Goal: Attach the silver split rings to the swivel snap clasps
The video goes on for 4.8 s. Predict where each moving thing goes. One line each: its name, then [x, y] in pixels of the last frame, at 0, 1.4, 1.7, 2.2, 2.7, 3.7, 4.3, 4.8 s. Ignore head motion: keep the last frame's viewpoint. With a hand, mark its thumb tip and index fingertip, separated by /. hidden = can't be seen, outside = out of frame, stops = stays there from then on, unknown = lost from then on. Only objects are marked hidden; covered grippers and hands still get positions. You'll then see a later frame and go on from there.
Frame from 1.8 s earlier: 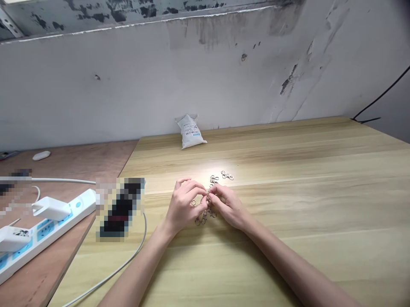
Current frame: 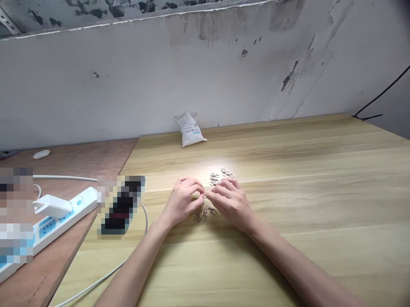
silver swivel snap clasp: [206, 194] [213, 195] [221, 196] [220, 196] [220, 196] [215, 193] [208, 191] [213, 200]
left hand: [202, 194]/[203, 197] [192, 193]/[194, 197] [193, 194]/[195, 199] [199, 191]/[199, 192] [200, 194]/[203, 189] [205, 204]/[204, 188] [207, 190]/[208, 191] [196, 187]/[198, 187]
right hand: [211, 196]/[204, 197] [213, 194]/[212, 197] [223, 196]/[220, 195] [236, 236]/[236, 205] [226, 210]/[223, 193] [217, 192]/[219, 194] [212, 189]/[212, 194] [217, 196]/[218, 199]

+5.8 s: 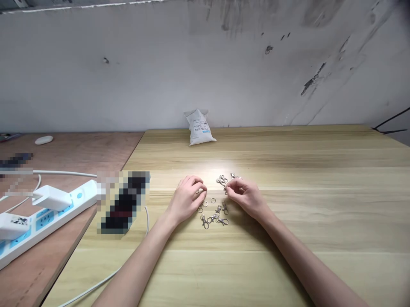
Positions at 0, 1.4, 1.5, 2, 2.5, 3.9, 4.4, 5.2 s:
silver swivel snap clasp: [225, 188] [217, 197] [217, 197] [215, 196] [216, 196] [215, 197] stops
left hand: [204, 191]/[206, 192] [215, 194]/[216, 196] [216, 193]/[216, 195] [214, 191]/[214, 194] [212, 192]/[218, 192] [209, 193]/[213, 196] [207, 191]/[209, 192] [207, 190]/[208, 190]
right hand: [226, 188]/[226, 193] [218, 193]/[214, 183] [218, 198]/[212, 187] [218, 193]/[219, 204] [218, 192]/[221, 203] [221, 196]/[219, 202] [218, 194]/[214, 194] [217, 196]/[212, 197]

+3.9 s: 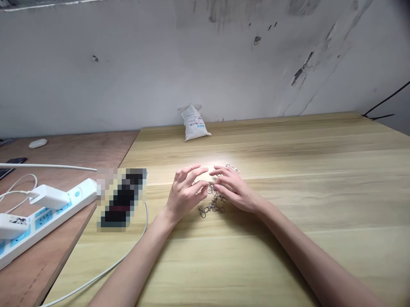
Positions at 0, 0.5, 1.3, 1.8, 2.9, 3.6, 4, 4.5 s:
silver swivel snap clasp: hidden hidden hidden hidden [217, 172] [217, 172] [222, 169] [216, 181]
white charging cable: [125, 258] [125, 258] [125, 258] [125, 258] [95, 264] [117, 258] stops
left hand: [204, 184]/[208, 187] [203, 183]/[205, 184] [203, 182]/[203, 182] [203, 181]/[206, 182] [118, 190]/[122, 191] [208, 174]/[211, 170] [210, 171]/[210, 175] [211, 178]/[214, 181]
right hand: [216, 187]/[215, 193] [213, 185]/[210, 185] [212, 186]/[207, 188] [211, 187]/[208, 190] [224, 175]/[225, 184] [230, 166]/[231, 174] [228, 167]/[229, 176] [218, 183]/[214, 186]

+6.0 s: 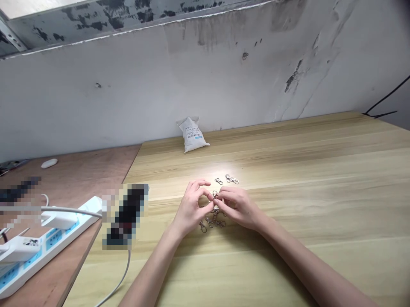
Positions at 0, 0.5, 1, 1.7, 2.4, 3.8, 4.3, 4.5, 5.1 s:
silver swivel snap clasp: [215, 195] [213, 194] [213, 198] [212, 197] [212, 197] [210, 210] stops
silver swivel snap clasp: [218, 181] [218, 181] [218, 181] [218, 181] [218, 181] [221, 182] [219, 187] [218, 193] [215, 193]
left hand: [212, 202]/[212, 203] [215, 202]/[213, 203] [211, 200]/[212, 202] [207, 195]/[211, 196] [207, 197]/[207, 199] [197, 193]/[198, 195] [199, 195]/[201, 196] [202, 197]/[204, 198] [205, 199]/[206, 201]
right hand: [216, 201]/[216, 208] [216, 197]/[215, 202] [217, 198]/[213, 201] [212, 199]/[209, 201] [220, 193]/[215, 194] [220, 184]/[218, 186] [223, 187]/[221, 189] [223, 191]/[219, 191] [216, 190]/[215, 191]

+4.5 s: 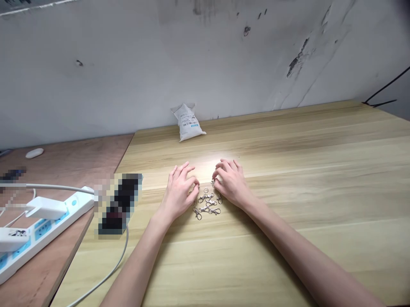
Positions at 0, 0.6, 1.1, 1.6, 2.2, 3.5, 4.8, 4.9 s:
silver swivel snap clasp: [213, 182] [210, 181] [209, 186] [207, 189] stops
right hand: [218, 179]/[214, 179] [211, 178]/[210, 179] [212, 184]/[212, 186] [210, 186]/[212, 189] [207, 186]/[210, 189] [208, 185]/[210, 190] stops

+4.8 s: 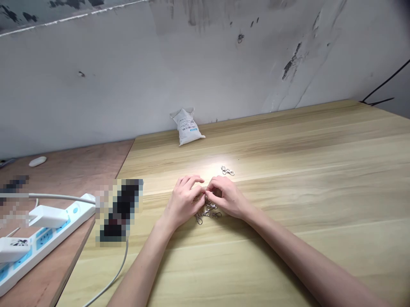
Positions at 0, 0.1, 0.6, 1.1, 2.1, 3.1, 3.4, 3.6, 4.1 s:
right hand: [208, 192]/[211, 197] [208, 192]/[211, 197] [207, 192]/[207, 197] [207, 192]/[205, 196] [207, 193]/[207, 197] [206, 192]/[200, 191] [207, 191]/[200, 189] [206, 191]/[200, 190] [207, 187]/[206, 189]

